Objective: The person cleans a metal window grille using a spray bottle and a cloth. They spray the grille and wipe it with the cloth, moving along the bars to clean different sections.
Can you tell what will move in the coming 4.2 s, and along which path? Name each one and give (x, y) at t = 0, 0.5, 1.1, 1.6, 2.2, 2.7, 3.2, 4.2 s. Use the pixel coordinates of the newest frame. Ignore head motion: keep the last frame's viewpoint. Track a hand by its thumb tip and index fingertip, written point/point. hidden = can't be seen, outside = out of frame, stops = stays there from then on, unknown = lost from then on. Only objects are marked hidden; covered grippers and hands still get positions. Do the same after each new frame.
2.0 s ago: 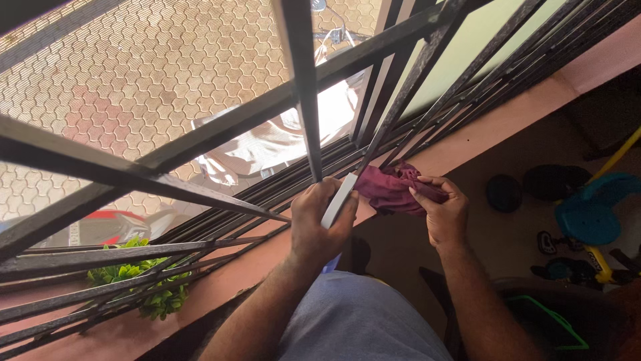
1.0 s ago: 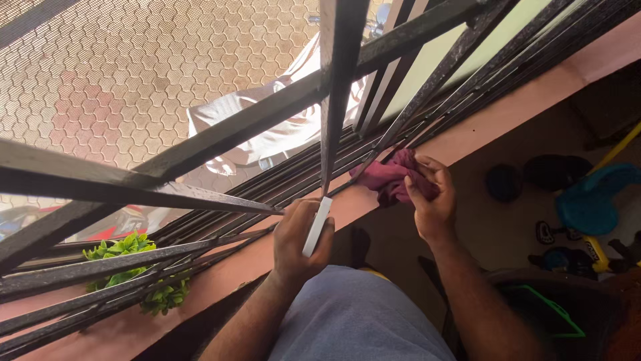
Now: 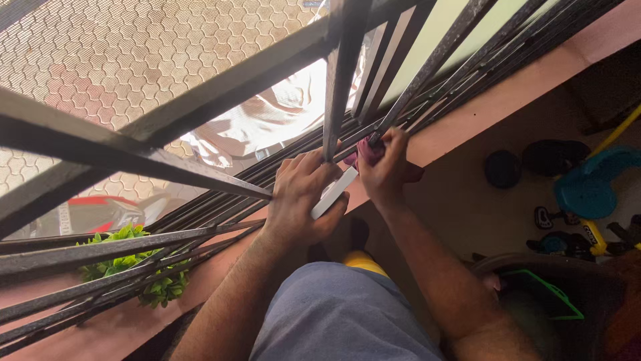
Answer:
maroon cloth: (373, 156) (373, 168) (377, 166) (381, 166) (404, 155) (384, 159) (380, 157) (378, 159)
right hand: (364, 140)/(384, 136) (363, 151)/(380, 138) (362, 154)/(368, 135) (366, 160)/(369, 152) (398, 157)/(425, 114) (374, 142)/(404, 126) (371, 136)/(403, 123) (375, 128)/(409, 126)

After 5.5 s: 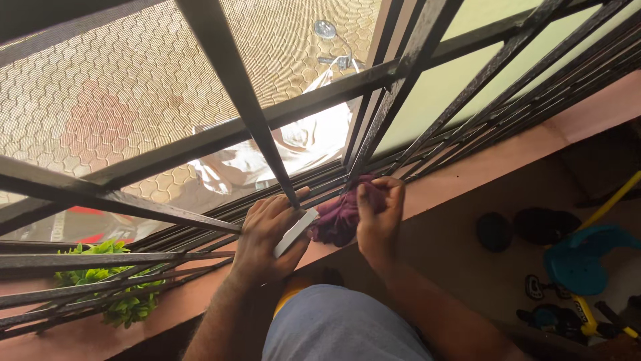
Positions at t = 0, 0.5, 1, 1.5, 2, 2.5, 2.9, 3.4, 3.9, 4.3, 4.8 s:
maroon cloth: (344, 215) (339, 216) (344, 214) (341, 212) (336, 217) (337, 216) (332, 220) (327, 228) (330, 222) (336, 234) (334, 237)
right hand: (362, 189)/(376, 184) (344, 212)/(365, 189) (345, 208)/(355, 196) (344, 204)/(361, 204) (360, 196)/(360, 183) (336, 202)/(350, 187) (331, 200)/(340, 189) (328, 213)/(334, 204) (325, 213)/(333, 199) (337, 239)/(344, 222) (338, 235)/(338, 204)

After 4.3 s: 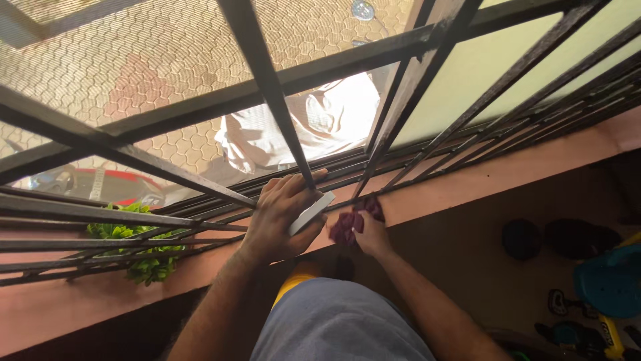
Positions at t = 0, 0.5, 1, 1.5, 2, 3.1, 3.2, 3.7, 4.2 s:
spray bottle with white nozzle: (311, 213) (306, 215) (301, 214) (298, 217) (293, 224) (277, 257) (270, 247) (267, 225) (301, 218)
left hand: (320, 220)/(321, 199) (316, 218)/(317, 199) (311, 220)/(311, 200) (310, 221)/(308, 202) (304, 227)/(301, 205) (293, 265)/(285, 254) (288, 252)/(283, 243) (288, 223)/(286, 214) (314, 225)/(301, 220)
right hand: (351, 228)/(360, 212) (353, 224)/(356, 193) (353, 228)/(360, 190) (355, 221)/(371, 187) (356, 226)/(355, 205) (362, 223)/(369, 205) stops

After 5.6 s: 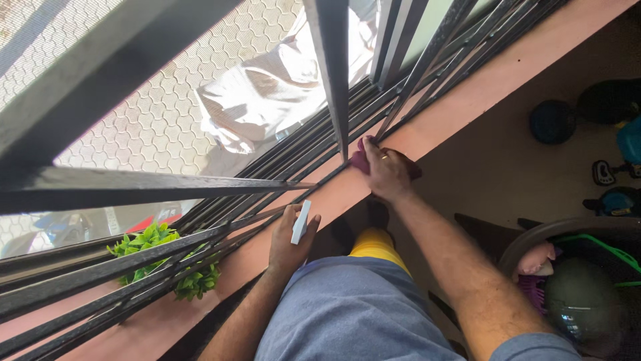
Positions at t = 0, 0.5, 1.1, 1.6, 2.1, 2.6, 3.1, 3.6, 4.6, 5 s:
spray bottle with white nozzle: (301, 223) (299, 221) (301, 224) (298, 224) (313, 213) (306, 218) (298, 221) (294, 226) (294, 232) (296, 236)
maroon cloth: (376, 160) (382, 169) (382, 167) (385, 174) (372, 182) (368, 186) (357, 193) (360, 191) (349, 196) (351, 201)
left hand: (319, 218)/(305, 209) (317, 218)/(305, 210) (320, 222)/(309, 211) (318, 222)/(307, 212) (330, 211)/(314, 214) (320, 218)/(303, 220) (315, 220)/(298, 221) (311, 225)/(297, 224) (307, 227)/(290, 231) (314, 235)/(297, 236)
right hand: (364, 168)/(362, 140) (357, 180)/(361, 153) (355, 174)/(360, 144) (355, 175)/(364, 146) (365, 186)/(369, 168) (343, 189)/(341, 166) (334, 197)/(331, 169) (338, 202)/(328, 174) (339, 201)/(332, 180) (328, 206)/(327, 181)

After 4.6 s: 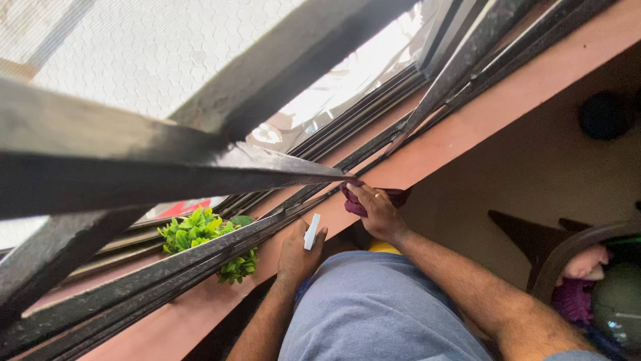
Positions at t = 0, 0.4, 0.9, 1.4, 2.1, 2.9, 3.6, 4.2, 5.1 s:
spray bottle with white nozzle: (311, 233) (313, 237) (310, 238) (311, 242) (310, 243) (309, 243) (302, 252) (298, 248) (295, 254)
maroon cloth: (368, 199) (370, 203) (379, 194) (376, 200) (360, 193) (359, 212) (350, 218) (345, 212) (335, 212)
left hand: (325, 229)/(308, 232) (331, 238)/(314, 238) (327, 239)/(311, 239) (328, 242)/(313, 240) (327, 243)/(311, 243) (326, 241)/(309, 246) (320, 250)/(305, 252) (316, 248)/(301, 250) (309, 251)/(296, 247)
right hand: (358, 203)/(351, 182) (347, 208)/(345, 183) (352, 195)/(360, 169) (352, 203)/(359, 175) (347, 196)/(358, 167) (341, 224)/(342, 197) (323, 235)/(325, 202) (319, 226)/(324, 194) (319, 222)/(318, 193)

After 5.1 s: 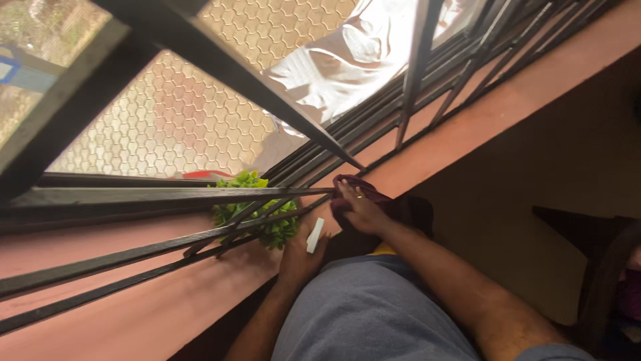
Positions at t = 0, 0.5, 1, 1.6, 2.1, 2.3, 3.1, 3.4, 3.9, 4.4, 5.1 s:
spray bottle with white nozzle: (314, 236) (305, 238) (304, 243) (305, 242) (299, 241) (302, 241) (306, 239) (305, 240) (287, 256) (262, 285) (264, 305)
maroon cloth: (357, 199) (349, 209) (338, 209) (334, 209) (338, 213) (359, 200) (337, 199) (338, 199) (322, 213) (289, 226) (269, 231)
left hand: (328, 234)/(316, 229) (319, 236)/(305, 234) (319, 243)/(306, 228) (320, 242)/(309, 232) (316, 241)/(304, 242) (318, 240)/(307, 239) (322, 238)/(311, 235) (321, 239)/(310, 239) (305, 243)/(297, 240) (274, 269)/(267, 263) (269, 282)/(263, 281)
right hand: (340, 208)/(340, 180) (346, 231)/(334, 204) (323, 228)/(316, 202) (324, 227)/(316, 197) (350, 223)/(336, 201) (357, 200)/(351, 187) (332, 203)/(321, 197) (331, 203)/(323, 198) (322, 238)/(312, 214) (282, 267)/(274, 222) (283, 269)/(281, 258)

